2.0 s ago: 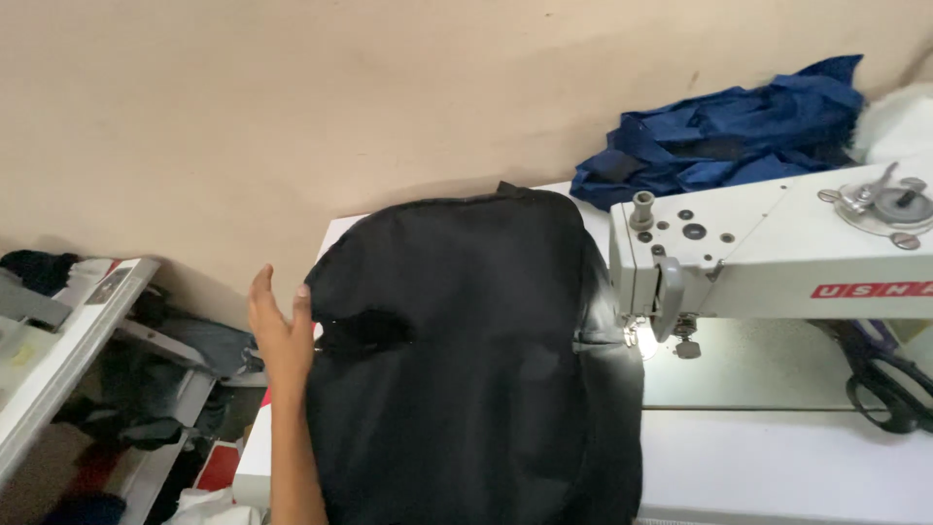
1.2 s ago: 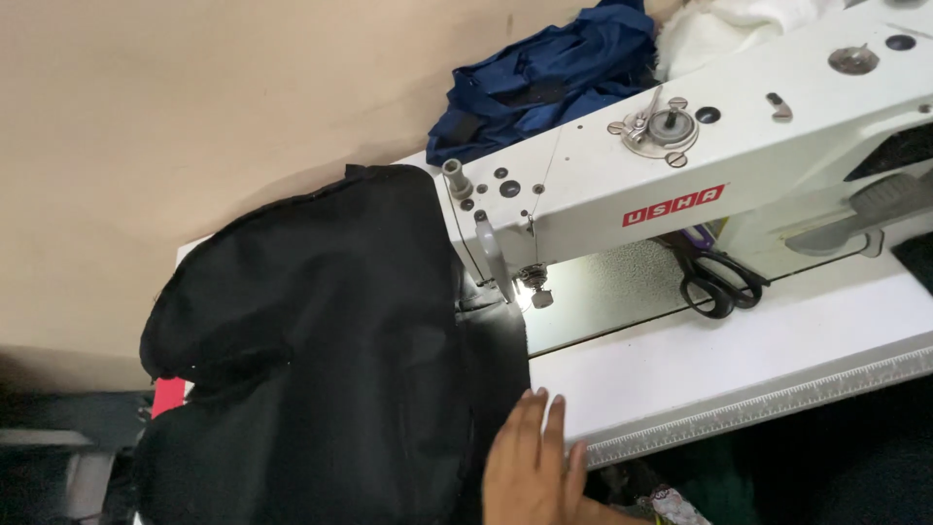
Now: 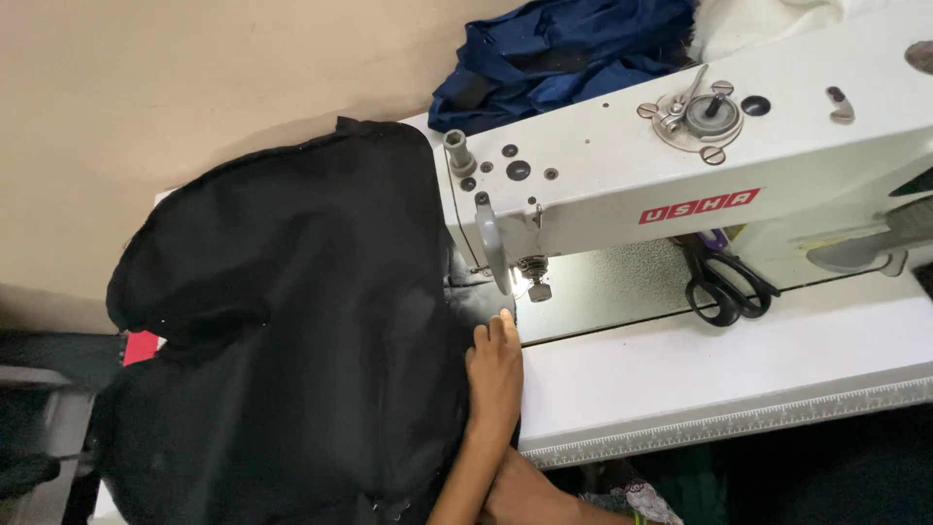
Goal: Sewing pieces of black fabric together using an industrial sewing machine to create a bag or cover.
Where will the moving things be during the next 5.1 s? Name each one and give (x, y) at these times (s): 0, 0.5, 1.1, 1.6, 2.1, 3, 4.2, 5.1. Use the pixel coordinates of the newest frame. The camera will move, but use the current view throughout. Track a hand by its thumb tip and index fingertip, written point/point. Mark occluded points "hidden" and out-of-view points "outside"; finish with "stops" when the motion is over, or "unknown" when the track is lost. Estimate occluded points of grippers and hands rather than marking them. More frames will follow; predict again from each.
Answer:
black fabric cover: (303, 332) (301, 327) (308, 313) (304, 305) (305, 302) (303, 276) (301, 273) (293, 297)
left hand: (500, 353)/(499, 311) (501, 359)/(494, 320) (502, 338)/(495, 321) (500, 334)/(490, 313) (504, 340)/(498, 321) (506, 337)/(505, 318) (494, 328)/(498, 317) (499, 324)/(498, 311)
right hand: (477, 503)/(468, 476) (473, 481)/(467, 461) (476, 455)/(482, 443) (474, 437)/(473, 405) (476, 439)/(474, 418) (447, 444)/(459, 423) (458, 412)/(460, 389) (480, 404)/(472, 361)

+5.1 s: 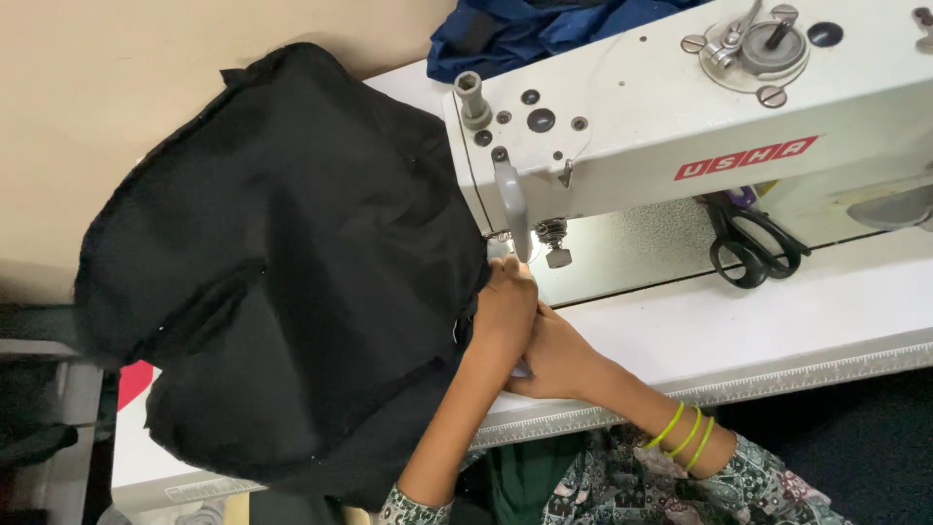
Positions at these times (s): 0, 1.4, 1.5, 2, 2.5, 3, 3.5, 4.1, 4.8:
black fabric cover: (292, 277) (289, 338) (283, 348) (261, 357) (278, 354) (277, 351) (268, 344) (267, 336) (276, 364)
left hand: (517, 295)/(515, 281) (154, 446)/(110, 442) (188, 431)/(153, 411) (506, 323)/(485, 287) (478, 302)/(473, 272) (502, 350)/(507, 307) (507, 340)/(509, 301) (499, 317)/(501, 287) (514, 332)/(512, 310)
right hand: (502, 383)/(491, 337) outside/(419, 458) (457, 517)/(427, 450) (467, 473)/(469, 395) (473, 469)/(474, 397) (485, 464)/(476, 419) (485, 454)/(478, 414) (517, 406)/(504, 374) (532, 422)/(518, 405)

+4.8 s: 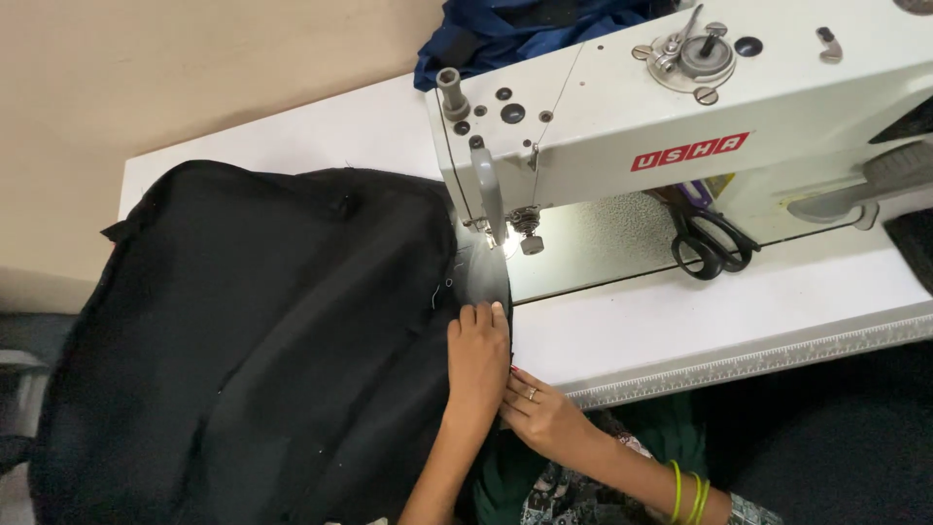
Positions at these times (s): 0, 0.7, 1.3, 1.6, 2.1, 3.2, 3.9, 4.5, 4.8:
black fabric cover: (265, 350) (249, 335) (257, 329) (257, 324) (258, 327) (272, 331) (272, 330) (268, 319) (267, 310)
left hand: (495, 325)/(494, 305) (486, 297)/(484, 289) (492, 314)/(488, 293) (489, 300)/(486, 288) (476, 312)/(470, 287) (491, 302)/(488, 291) (496, 332)/(493, 314) (495, 300)/(491, 289) (471, 299)/(467, 271)
right hand: (511, 414)/(498, 396) (505, 384)/(491, 365) (503, 411)/(499, 397) (506, 397)/(496, 383) (506, 391)/(495, 378) (509, 370)/(502, 356) (523, 392)/(511, 376) (518, 358)/(507, 344) (506, 386)/(487, 366)

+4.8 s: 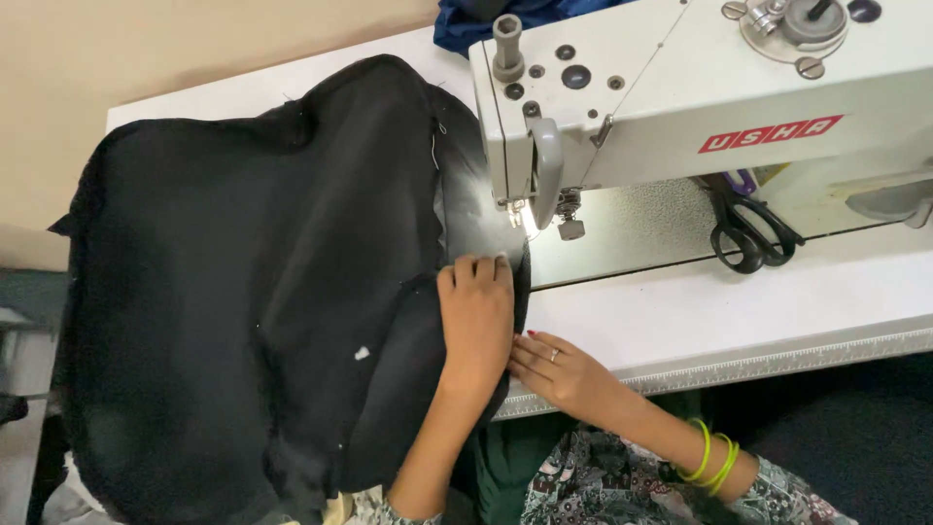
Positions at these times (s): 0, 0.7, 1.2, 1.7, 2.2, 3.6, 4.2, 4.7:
black fabric cover: (280, 289) (293, 295) (273, 307) (280, 275) (292, 269) (292, 258) (297, 265) (291, 265)
left hand: (503, 286)/(499, 255) (295, 377)/(247, 320) (312, 368)/(296, 356) (319, 292)/(288, 278) (328, 316)/(327, 304) (320, 328)/(323, 315) (316, 342)/(323, 326) (321, 339)/(327, 325)
right hand: (532, 378)/(513, 356) (376, 421)/(366, 354) (334, 296)/(329, 271) (343, 275)/(327, 268) (388, 322)/(375, 289) (395, 331)/(358, 320) (375, 344)/(371, 336) (368, 360)/(366, 351)

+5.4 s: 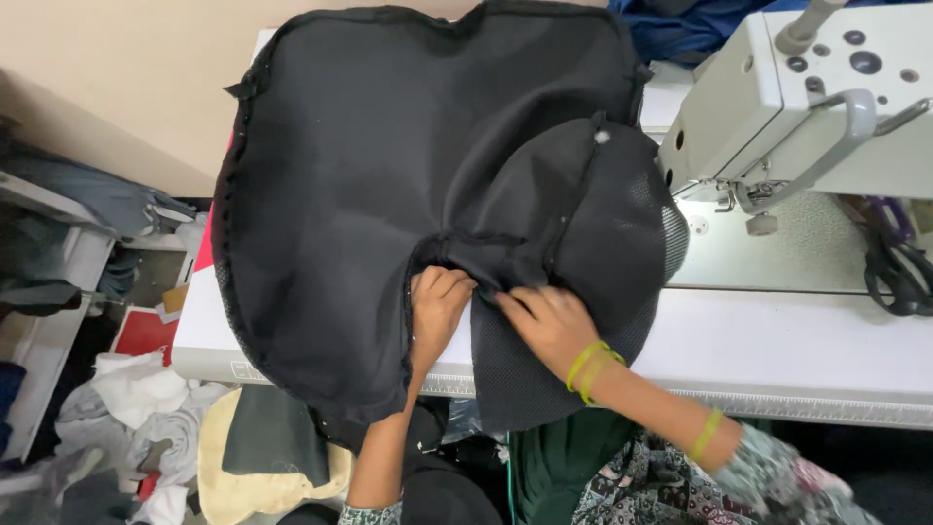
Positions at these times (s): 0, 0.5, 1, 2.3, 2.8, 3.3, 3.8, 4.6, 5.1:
black fabric cover: (442, 204) (443, 196) (436, 197) (448, 209) (450, 215) (451, 206) (450, 216) (456, 224) (447, 229)
left hand: (469, 291)/(474, 281) (474, 291)/(475, 284) (470, 291)/(474, 281) (482, 369)/(493, 352) (474, 376)/(476, 368) (476, 374)/(478, 363) (493, 410)/(508, 393) (507, 421)/(517, 403) (510, 442)/(525, 422)
right hand: (513, 318)/(503, 296) (497, 384)/(488, 353) (486, 377)/(487, 359) (564, 376)/(557, 356) (516, 433)/(506, 411) (502, 400)/(512, 403) (526, 420)/(533, 410) (523, 449)/(544, 428) (537, 453)/(535, 435)

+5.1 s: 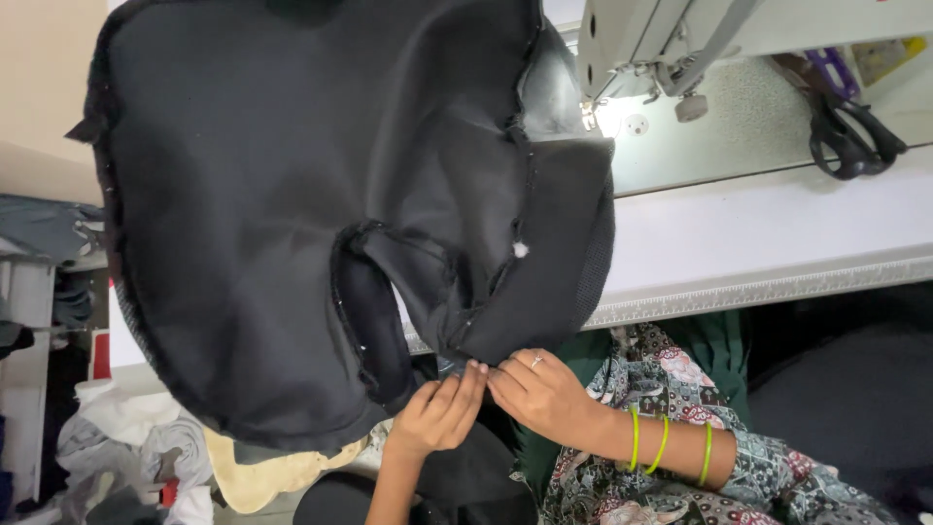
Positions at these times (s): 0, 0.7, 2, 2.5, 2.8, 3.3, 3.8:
black fabric cover: (350, 190) (362, 190) (370, 195) (390, 163) (374, 159) (364, 154) (364, 153)
left hand: (469, 389)/(481, 366) (471, 373)/(481, 359) (441, 370)/(439, 355) (402, 369)/(416, 355) (394, 361)/(393, 330) (399, 343)/(401, 337) (410, 350)/(401, 337)
right hand: (500, 392)/(495, 376) (548, 377)/(538, 361) (521, 358)/(502, 342) (535, 324)/(512, 319) (516, 312)/(503, 300) (512, 344)/(494, 326) (509, 340)/(494, 325)

